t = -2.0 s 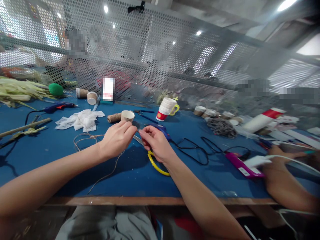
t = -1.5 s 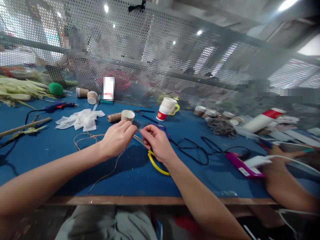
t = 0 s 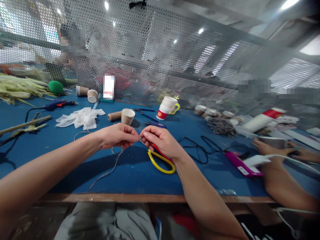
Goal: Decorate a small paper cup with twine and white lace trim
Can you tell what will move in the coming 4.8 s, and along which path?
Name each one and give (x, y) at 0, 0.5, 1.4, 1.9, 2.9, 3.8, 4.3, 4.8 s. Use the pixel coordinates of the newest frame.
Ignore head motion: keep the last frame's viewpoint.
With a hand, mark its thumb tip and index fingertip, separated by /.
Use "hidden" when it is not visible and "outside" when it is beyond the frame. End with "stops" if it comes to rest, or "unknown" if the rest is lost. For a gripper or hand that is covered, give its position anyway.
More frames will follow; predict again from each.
short piece of twine: (139, 137) (139, 130) (139, 134) (139, 137) (140, 133) (138, 136) (138, 137) (139, 134)
left hand: (141, 139)/(136, 140) (139, 131)/(136, 132) (142, 135)/(135, 135) (141, 137)/(135, 136) (139, 135)/(134, 137) (139, 136)/(133, 142) (138, 136)/(133, 143) (138, 137)/(136, 136)
right hand: (143, 133)/(141, 137) (140, 133)/(139, 131) (139, 136)/(140, 134) (139, 139)/(141, 137) (140, 136)/(143, 134) (140, 137)/(142, 137) (139, 139)/(140, 139) (141, 135)/(143, 138)

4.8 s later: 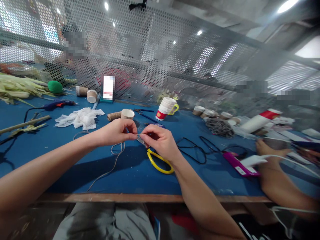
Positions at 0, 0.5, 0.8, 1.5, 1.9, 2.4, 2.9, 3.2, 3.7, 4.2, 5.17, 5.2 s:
short piece of twine: (138, 135) (137, 134) (138, 136) (140, 135) (140, 133) (142, 135) (143, 136) (144, 137) (143, 137) (143, 137) (140, 127) (141, 127)
left hand: (137, 138)/(135, 136) (136, 135)/(133, 138) (138, 136)/(134, 140) (138, 133)/(133, 140) (138, 132)/(137, 139) (143, 136)/(137, 138) (145, 138)/(140, 142) (146, 139)/(140, 143) (145, 139)/(141, 144) (145, 139)/(141, 145) (141, 131)/(134, 138) (141, 132)/(134, 138)
right hand: (140, 135)/(142, 138) (140, 134)/(141, 138) (142, 134)/(143, 140) (151, 123)/(142, 136) (150, 123)/(144, 135) (144, 129)/(146, 136) (145, 129)/(146, 136) (147, 127)/(148, 138) (144, 129)/(148, 138) (145, 128)/(147, 137) (141, 131)/(145, 133) (141, 131)/(145, 133)

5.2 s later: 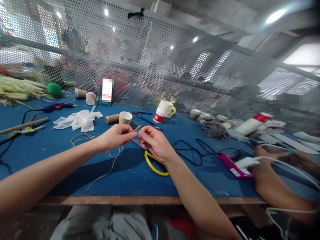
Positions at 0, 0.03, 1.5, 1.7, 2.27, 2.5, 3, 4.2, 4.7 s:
short piece of twine: (138, 129) (138, 129) (127, 132) (129, 134) (131, 137) (130, 137) (130, 134) (124, 126) (132, 123)
left hand: (138, 133)/(132, 139) (139, 133)/(132, 139) (127, 137)/(124, 140) (128, 136)/(126, 141) (129, 140)/(125, 142) (127, 138)/(125, 140) (127, 134)/(126, 133) (128, 140)/(131, 134) (116, 122)/(114, 123)
right hand: (139, 133)/(143, 135) (139, 133)/(143, 134) (174, 135)/(184, 150) (279, 130)/(223, 148) (132, 135)/(137, 146) (138, 128)/(136, 141) (135, 129)/(136, 141) (137, 129)/(138, 135) (156, 118)/(149, 122)

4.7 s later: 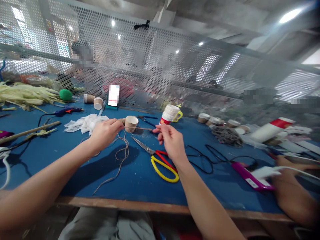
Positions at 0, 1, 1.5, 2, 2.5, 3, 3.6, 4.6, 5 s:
short piece of twine: (139, 128) (144, 124) (134, 135) (134, 138) (136, 136) (137, 137) (140, 137) (145, 145) (143, 146)
long loose length of twine: (118, 152) (99, 138) (87, 146) stops
left hand: (123, 126)/(121, 128) (95, 130)/(96, 132) (128, 135)/(127, 136) (131, 140)/(127, 144) (130, 139)/(127, 142) (135, 141)/(134, 148) (139, 145)/(138, 145) (135, 148)/(136, 150) (135, 144)/(134, 144)
right hand: (163, 123)/(155, 126) (150, 132)/(148, 137) (140, 140)/(138, 140) (135, 139)/(138, 143) (139, 136)/(142, 139) (140, 136)/(143, 140) (143, 135)/(141, 137) (149, 143)/(146, 147) (144, 145)/(144, 150)

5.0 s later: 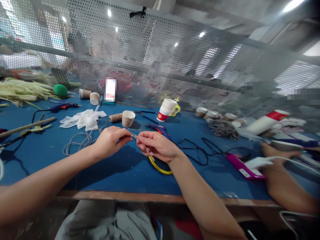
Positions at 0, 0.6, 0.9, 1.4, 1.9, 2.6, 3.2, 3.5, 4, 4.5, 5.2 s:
short piece of twine: (138, 139) (137, 137) (137, 132) (137, 137) (135, 136) (128, 132) (128, 131) (127, 129) (129, 131) (127, 129) (135, 135)
left hand: (131, 138)/(130, 138) (129, 135)/(126, 138) (130, 136)/(127, 141) (130, 138)/(128, 141) (129, 136)/(127, 140) (127, 134)/(126, 138) (130, 131)/(125, 136) (128, 129)/(125, 134) (130, 131)/(131, 135) (125, 124)/(124, 126) (127, 126)/(130, 128)
right hand: (139, 138)/(139, 143) (139, 136)/(137, 143) (141, 134)/(142, 139) (138, 135)/(136, 142) (139, 134)/(137, 142) (133, 137)/(133, 141) (135, 132)/(135, 133) (139, 131)/(138, 133) (139, 131)/(138, 135) (137, 133)/(135, 131) (145, 126)/(143, 132)

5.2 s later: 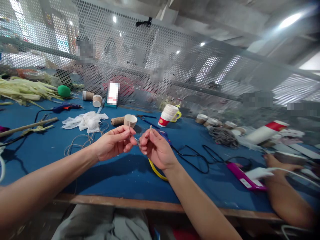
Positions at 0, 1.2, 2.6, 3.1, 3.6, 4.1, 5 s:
short piece of twine: (138, 140) (139, 143) (139, 144) (139, 142) (139, 143) (139, 137) (129, 142)
left hand: (131, 131)/(133, 133) (130, 132)/(134, 131) (134, 139)/(133, 139) (134, 145)/(134, 142) (132, 143)/(137, 147) (133, 140)/(136, 142) (134, 138)/(133, 148)
right hand: (149, 132)/(147, 137) (148, 133)/(146, 134) (148, 133)/(147, 138) (149, 131)/(147, 136) (145, 133)/(144, 138) (148, 132)/(148, 125) (136, 143)/(133, 143)

